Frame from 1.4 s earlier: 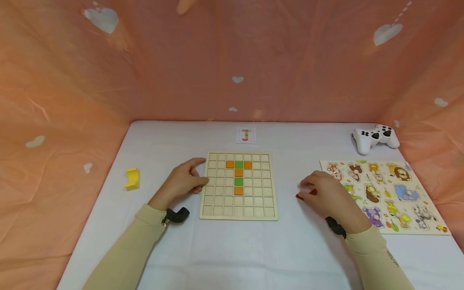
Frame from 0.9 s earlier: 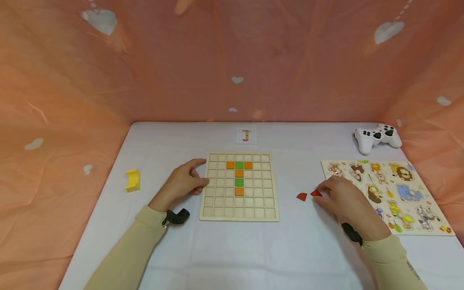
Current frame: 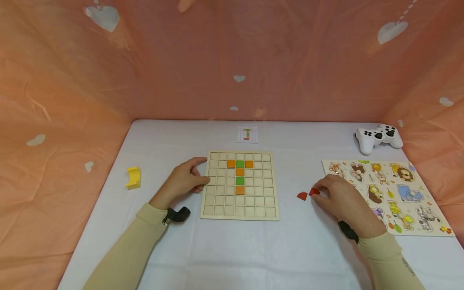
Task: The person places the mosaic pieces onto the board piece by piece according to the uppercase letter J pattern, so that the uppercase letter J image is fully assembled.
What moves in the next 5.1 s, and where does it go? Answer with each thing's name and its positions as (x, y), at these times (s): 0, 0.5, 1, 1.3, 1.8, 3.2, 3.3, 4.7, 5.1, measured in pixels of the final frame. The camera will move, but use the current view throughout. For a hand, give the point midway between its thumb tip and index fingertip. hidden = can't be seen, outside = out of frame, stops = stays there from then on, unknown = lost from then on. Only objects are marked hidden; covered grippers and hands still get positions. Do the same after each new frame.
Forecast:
red quarter-circle mosaic piece: (314, 192) (282, 183) (245, 189) (242, 195) (239, 198) stops
right hand: (310, 195) (280, 186) (245, 192) (238, 200) (236, 203) (238, 202) (239, 202) (258, 196) (287, 198)

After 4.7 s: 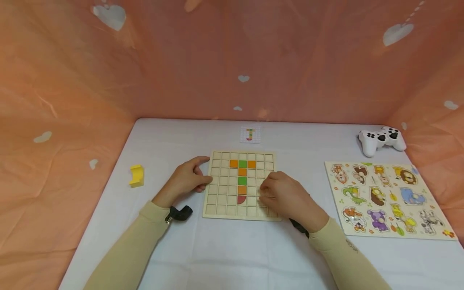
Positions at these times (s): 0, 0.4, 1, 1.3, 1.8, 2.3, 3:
red quarter-circle mosaic piece: hidden hidden (304, 196) (299, 196) (296, 196) (279, 188) (238, 195)
right hand: (260, 196) (289, 199) (304, 202) (296, 201) (294, 200) (278, 192) (233, 199)

